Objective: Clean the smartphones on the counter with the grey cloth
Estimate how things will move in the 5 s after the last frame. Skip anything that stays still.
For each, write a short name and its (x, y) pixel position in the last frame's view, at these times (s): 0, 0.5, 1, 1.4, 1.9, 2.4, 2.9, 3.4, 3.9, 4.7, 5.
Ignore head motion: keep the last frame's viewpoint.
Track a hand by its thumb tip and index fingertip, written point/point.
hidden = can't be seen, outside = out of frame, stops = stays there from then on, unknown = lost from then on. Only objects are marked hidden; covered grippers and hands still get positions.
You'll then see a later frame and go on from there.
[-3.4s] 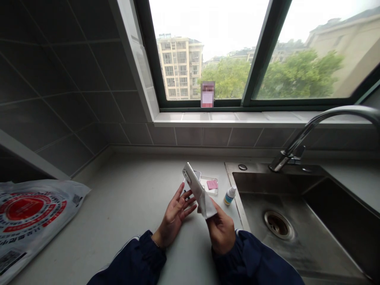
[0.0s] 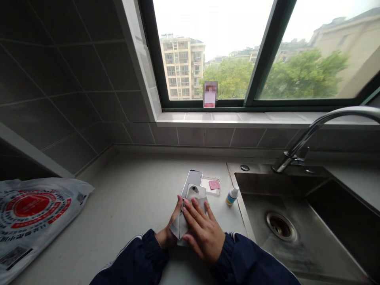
white smartphone with oval camera: (191, 215) (189, 207) (190, 213) (191, 222) (192, 226) (189, 222) (187, 206) (181, 206) (185, 206) (192, 231) (192, 231)
grey cloth: (187, 216) (184, 222) (188, 209) (191, 205) (197, 197) (193, 203) (189, 212) (185, 218) (189, 208) (196, 197) (196, 197)
left hand: (183, 196)/(202, 205) (179, 192)/(202, 200) (182, 194)/(203, 204) (184, 199)/(201, 204) (187, 203)/(201, 196) (181, 197)/(200, 196) (175, 192)/(199, 196) (168, 190)/(191, 190) (174, 193)/(199, 195) (186, 202)/(206, 202) (187, 202)/(208, 203)
right hand: (186, 234)/(183, 209) (184, 244)/(180, 218) (184, 243)/(180, 218) (185, 235)/(183, 209) (193, 220)/(194, 196) (187, 231)/(187, 205) (183, 248)/(178, 222) (188, 240)/(178, 229) (190, 232)/(187, 209) (201, 214)/(199, 193) (200, 213)/(198, 194)

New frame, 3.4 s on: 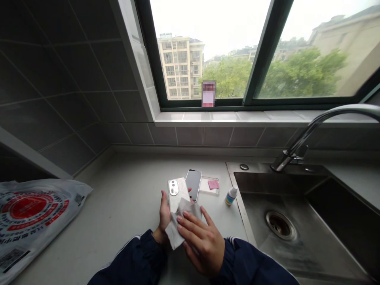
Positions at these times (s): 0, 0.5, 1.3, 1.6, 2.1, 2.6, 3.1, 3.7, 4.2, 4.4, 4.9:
white smartphone with oval camera: (180, 206) (184, 206) (191, 231) (191, 231) (188, 227) (188, 208) (187, 204) (186, 203) (186, 204) (187, 204) (190, 208)
grey cloth: (184, 219) (188, 208) (195, 197) (195, 197) (195, 200) (188, 208) (184, 223) (183, 221) (183, 224) (181, 222) (185, 217)
left hand: (167, 190)/(190, 189) (173, 193)/(198, 195) (185, 203)/(205, 202) (186, 202)/(207, 203) (185, 201)/(200, 200) (175, 193)/(202, 199) (172, 191)/(199, 196) (172, 191)/(198, 196) (171, 192)/(197, 195) (172, 192)/(198, 195) (177, 195)/(201, 195)
right hand: (187, 241)/(177, 229) (189, 232)/(186, 209) (199, 214)/(197, 193) (199, 213)/(196, 194) (188, 230)/(179, 212) (185, 241)/(177, 218) (186, 253)/(176, 236) (180, 257)/(173, 232) (181, 248)/(174, 235) (182, 245)/(175, 228) (184, 237)/(184, 209)

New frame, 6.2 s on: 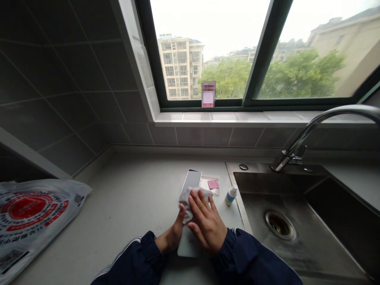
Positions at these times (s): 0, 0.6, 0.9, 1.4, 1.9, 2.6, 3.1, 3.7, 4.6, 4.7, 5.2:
white smartphone with oval camera: (190, 231) (188, 218) (187, 210) (183, 202) (180, 202) (179, 202) (191, 195) (204, 187) (205, 192) stops
black-screened smartphone: (191, 181) (191, 181) (191, 181) (191, 181) (191, 181) (191, 181) (191, 181) (191, 181) (191, 181) (191, 181) (185, 191)
grey cloth: (193, 202) (190, 210) (188, 211) (185, 217) (183, 219) (187, 218) (197, 219) (205, 210) (209, 213) (210, 213) (204, 222)
left hand: (183, 204)/(196, 196) (177, 196)/(201, 198) (175, 194)/(199, 197) (168, 192)/(195, 193) (167, 191)/(188, 188) (167, 193)/(187, 188) (179, 195)/(187, 187) (186, 195)/(191, 192) (182, 192)/(181, 190) (183, 192)/(180, 188) (187, 187)/(182, 183)
right hand: (190, 223)/(189, 198) (186, 236)/(180, 212) (184, 241)/(178, 219) (187, 233)/(181, 228) (183, 252)/(176, 219) (191, 228)/(184, 223) (200, 222)/(195, 206) (208, 204)/(209, 206) (215, 210)/(217, 209) (215, 210)/(217, 207) (213, 212)/(209, 211)

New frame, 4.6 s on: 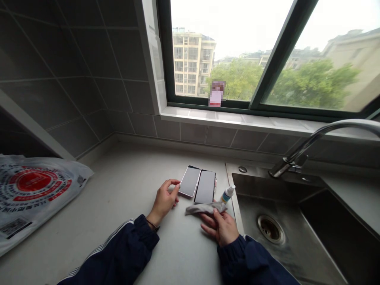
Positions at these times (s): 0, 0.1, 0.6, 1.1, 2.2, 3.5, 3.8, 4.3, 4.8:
black-screened smartphone: (189, 181) (189, 181) (190, 181) (188, 181) (179, 192) (184, 209) (187, 217) (186, 198) (184, 212)
grey cloth: (205, 209) (205, 209) (200, 216) (199, 218) (201, 225) (194, 197) (198, 195) (184, 204) (194, 197)
left hand: (181, 185)/(180, 184) (181, 186)/(179, 182) (186, 181)/(181, 177) (188, 182)/(183, 185) (178, 200)/(189, 189) (180, 188)/(199, 193) (184, 191)/(202, 195) (172, 184)/(196, 193) (179, 189)/(199, 190)
right hand: (211, 206)/(213, 206) (211, 206)/(212, 204) (210, 207)/(205, 206) (205, 212)/(202, 212) (207, 212)/(204, 216) (189, 225)/(185, 206) (188, 223)/(189, 197) (174, 249)/(173, 218) (187, 223)/(187, 201)

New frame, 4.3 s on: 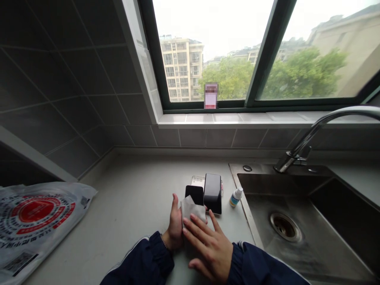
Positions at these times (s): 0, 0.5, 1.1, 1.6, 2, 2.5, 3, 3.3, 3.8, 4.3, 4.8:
black-screened smartphone: (194, 207) (194, 222) (197, 212) (196, 221) (195, 221) (194, 220) (194, 221) (193, 219) (194, 213) (187, 208) (195, 222)
grey cloth: (193, 213) (202, 205) (193, 215) (208, 201) (207, 208) (206, 205) (207, 206) (202, 209) (200, 212) (198, 213) (203, 208)
left hand: (178, 194)/(204, 200) (185, 198)/(206, 196) (181, 194)/(207, 200) (187, 198)/(205, 194) (188, 198)/(205, 194) (187, 197)/(206, 196) (188, 197)/(206, 196) (185, 196)/(205, 195) (182, 194)/(204, 194) (176, 193)/(195, 189) (186, 197)/(205, 194)
right hand: (188, 264)/(183, 230) (199, 234)/(195, 210) (191, 255)/(184, 229) (207, 224)/(203, 204) (206, 224)/(203, 203) (203, 234)/(197, 214) (209, 227)/(200, 212) (201, 240)/(195, 215) (196, 250)/(188, 225) (194, 258)/(187, 231) (200, 236)/(196, 210)

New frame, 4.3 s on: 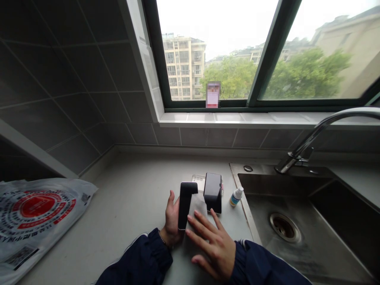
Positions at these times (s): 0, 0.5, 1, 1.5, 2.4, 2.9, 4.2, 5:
black-screened smartphone: (187, 207) (194, 221) (197, 227) (197, 214) (195, 222) (196, 220) (194, 213) (195, 219)
grey cloth: (198, 212) (203, 207) (204, 211) (193, 222) (203, 208) (202, 209) (199, 213) (203, 207)
left hand: (176, 191)/(195, 188) (186, 196)/(205, 193) (187, 198)/(210, 199) (180, 194)/(207, 199) (183, 196)/(205, 194) (184, 195)/(204, 193) stops
right hand: (193, 257)/(186, 230) (200, 235)/(196, 209) (198, 237)/(197, 208) (187, 269)/(182, 232) (201, 231)/(197, 208) (198, 237)/(194, 212) (195, 247)/(189, 222) (202, 231)/(198, 208)

